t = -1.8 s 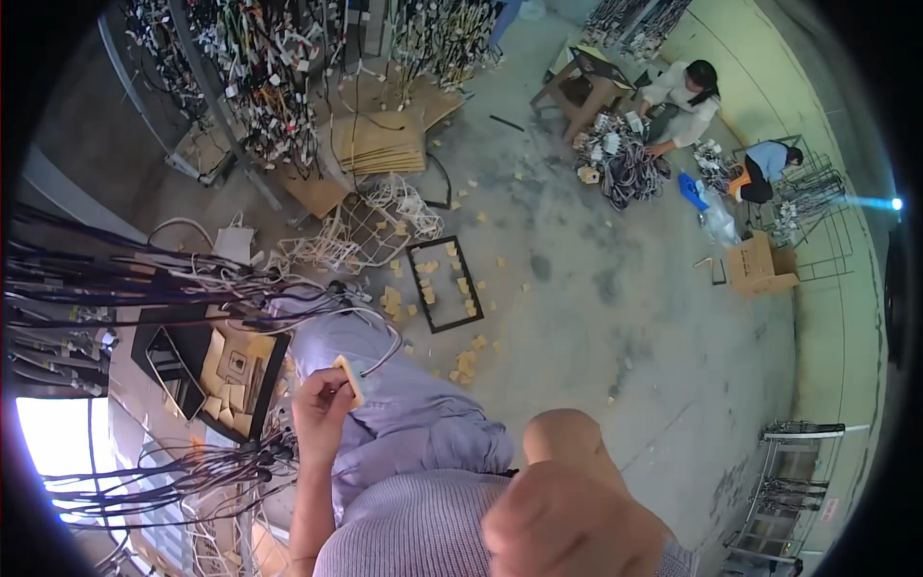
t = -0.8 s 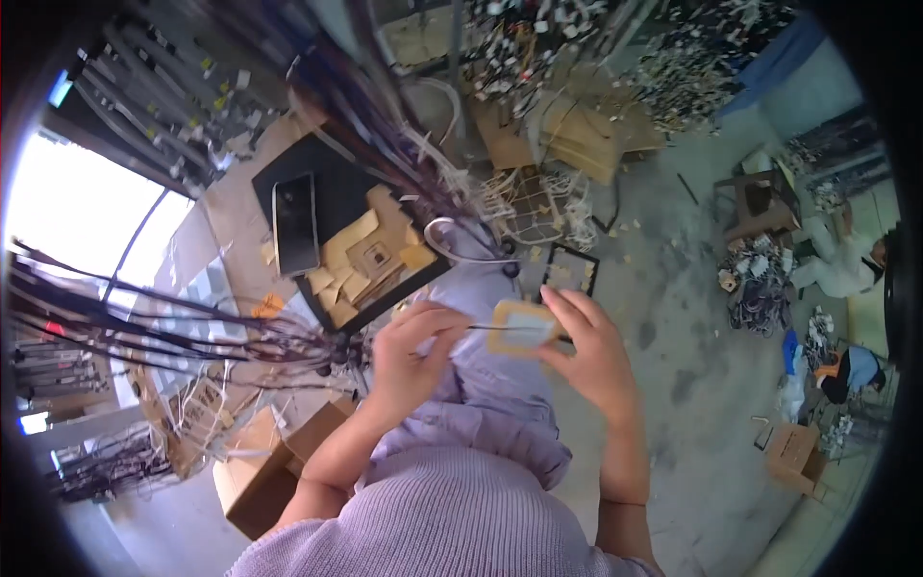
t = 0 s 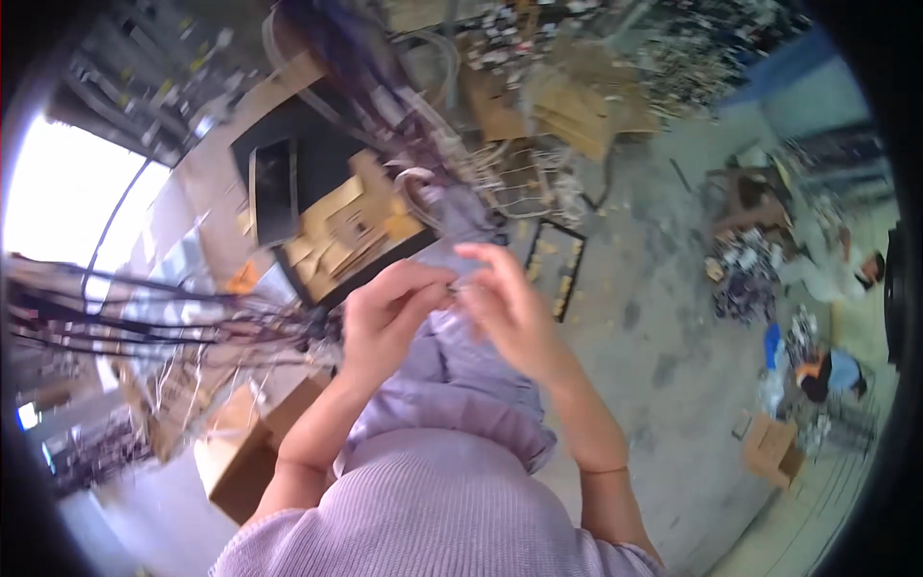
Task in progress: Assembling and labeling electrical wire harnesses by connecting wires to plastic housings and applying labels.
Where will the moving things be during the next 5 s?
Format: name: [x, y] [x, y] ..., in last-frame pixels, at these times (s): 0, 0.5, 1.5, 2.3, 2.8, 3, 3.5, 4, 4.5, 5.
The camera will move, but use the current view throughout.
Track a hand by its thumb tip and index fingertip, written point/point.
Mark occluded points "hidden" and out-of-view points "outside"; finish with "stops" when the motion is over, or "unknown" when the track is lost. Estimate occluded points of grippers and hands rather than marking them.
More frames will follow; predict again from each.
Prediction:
white plastic housing with yellow rim: [513, 317] [491, 310] [476, 322] hidden hidden hidden [538, 259] [496, 259] [456, 258] [455, 254]
wire harness with black connector: [415, 185] [425, 223] [413, 238] [416, 252] [423, 251] [428, 242] [449, 232] [431, 189] [400, 236] [407, 244]
left hand: [437, 291]/[451, 280] [439, 299]/[457, 284] [448, 302]/[471, 287] [362, 271]/[509, 290] [405, 296]/[513, 297] [436, 320]/[503, 302] [434, 354]/[485, 308] [399, 286]/[398, 275] [354, 227]/[353, 218] [352, 223]/[353, 220]
right hand: [465, 294]/[467, 258] [485, 298]/[486, 286] [498, 299]/[506, 297] [485, 336]/[496, 334] [492, 328]/[499, 321] [503, 315]/[505, 309] [511, 311]/[516, 305] [397, 264]/[402, 259] [340, 170]/[345, 168] [346, 153]/[350, 151]

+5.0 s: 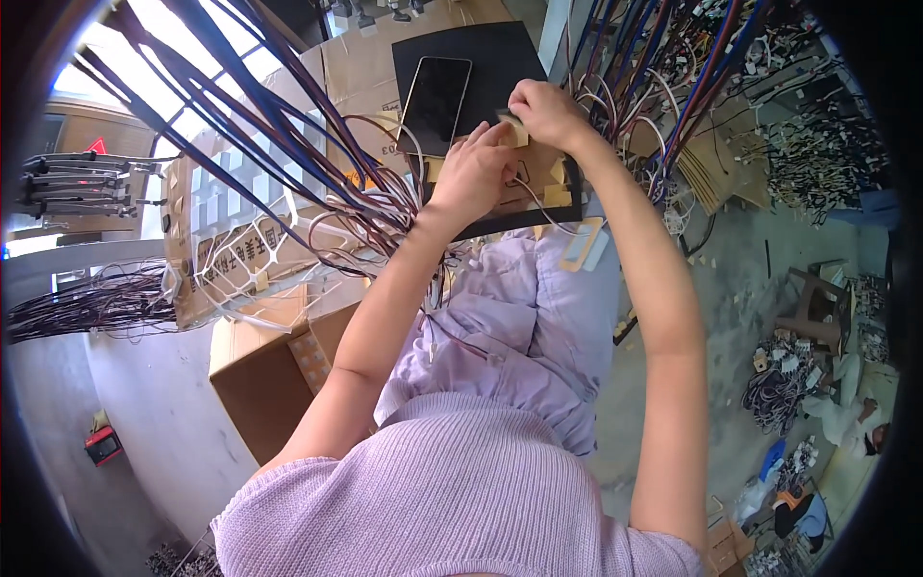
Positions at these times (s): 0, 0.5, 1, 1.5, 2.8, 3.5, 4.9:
white plastic housing with yellow rim: [586, 244] [573, 276] [580, 311] [604, 291] [598, 310] [478, 343] [535, 332]
wire harness with black connector: [545, 213] [551, 252] [591, 206] [602, 201] [573, 224] [586, 295] [598, 319]
black foam adhesive patch: [509, 118] [583, 245] [576, 284] [578, 281] [527, 344] [478, 327] [538, 292]
left hand: [501, 170]/[504, 169] [533, 248]/[531, 248] [557, 283]/[547, 284] [557, 275]/[551, 274] [520, 268]/[546, 245] [491, 361]/[522, 335] [539, 329]/[555, 296]
right hand: [517, 104]/[519, 104] [603, 262]/[603, 253] [595, 305]/[592, 298] [602, 295]/[630, 262] [521, 361]/[543, 348] [622, 288]/[639, 289] [562, 374]/[613, 364]

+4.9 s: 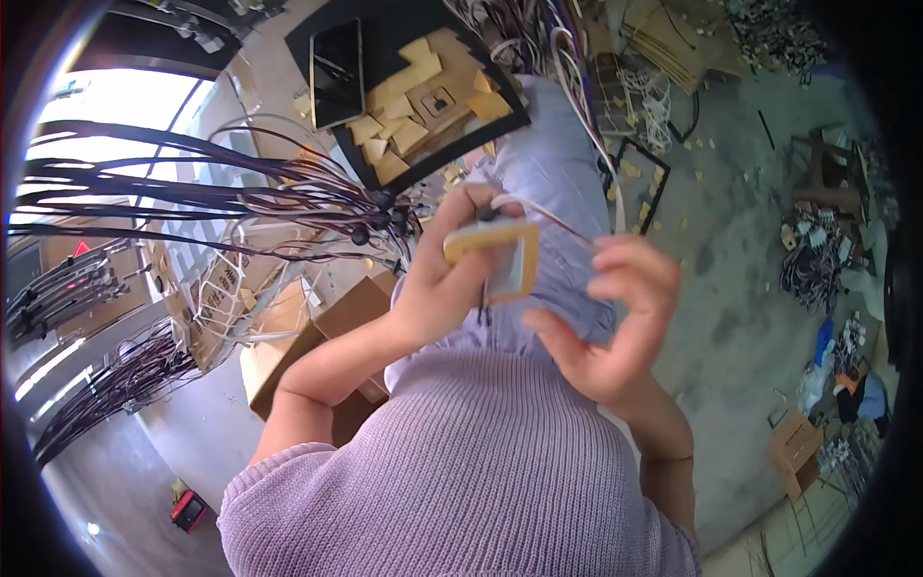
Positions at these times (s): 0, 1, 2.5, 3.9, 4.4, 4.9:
white plastic housing with yellow rim: [499, 260] [521, 210] hidden hidden hidden hidden
wire harness with black connector: [562, 224] [536, 135] hidden hidden hidden hidden
black foam adhesive patch: [487, 215] [502, 181] hidden hidden hidden hidden
wire harness with black connector: hidden hidden [759, 82] [545, 166] [561, 166] [581, 127]
white plastic housing with yellow rim: hidden hidden hidden [263, 183] [263, 147] [213, 313]
left hand: [500, 255]/[510, 213] [526, 183]/[529, 165] [287, 415]/[243, 436] [289, 182]/[251, 188] [273, 177]/[261, 179] [219, 335]/[189, 319]
right hand: [539, 298]/[589, 272] [523, 294]/[523, 261] [768, 113]/[756, 100] [476, 231]/[491, 243] [478, 219]/[463, 218] [526, 187]/[514, 168]

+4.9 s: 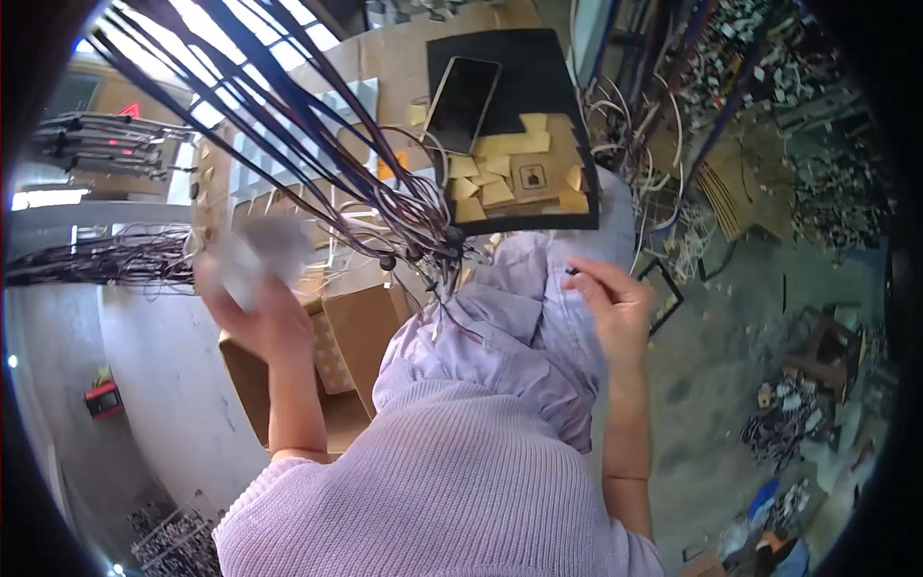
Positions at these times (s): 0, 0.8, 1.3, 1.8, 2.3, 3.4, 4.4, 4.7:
wire harness with black connector: [637, 252] [653, 270] [659, 269] [651, 277] [650, 266] [652, 272] [669, 280] [658, 275]
white plastic housing with yellow rim: [265, 254] [551, 290] [567, 302] [627, 321] hidden [655, 315] [676, 318] [664, 307]
left hand: [264, 278]/[238, 246] [538, 324]/[546, 305] [544, 350]/[564, 319] [532, 320]/[558, 306] [568, 305]/[580, 296] [544, 249]/[622, 331] [562, 306]/[602, 328] [544, 326]/[594, 325]
right hand: [574, 281]/[571, 261] [585, 323]/[593, 312] [595, 308]/[605, 278] [635, 336]/[660, 290] [596, 323]/[601, 321] [590, 349]/[602, 345] [629, 343]/[637, 336] [609, 332]/[618, 332]

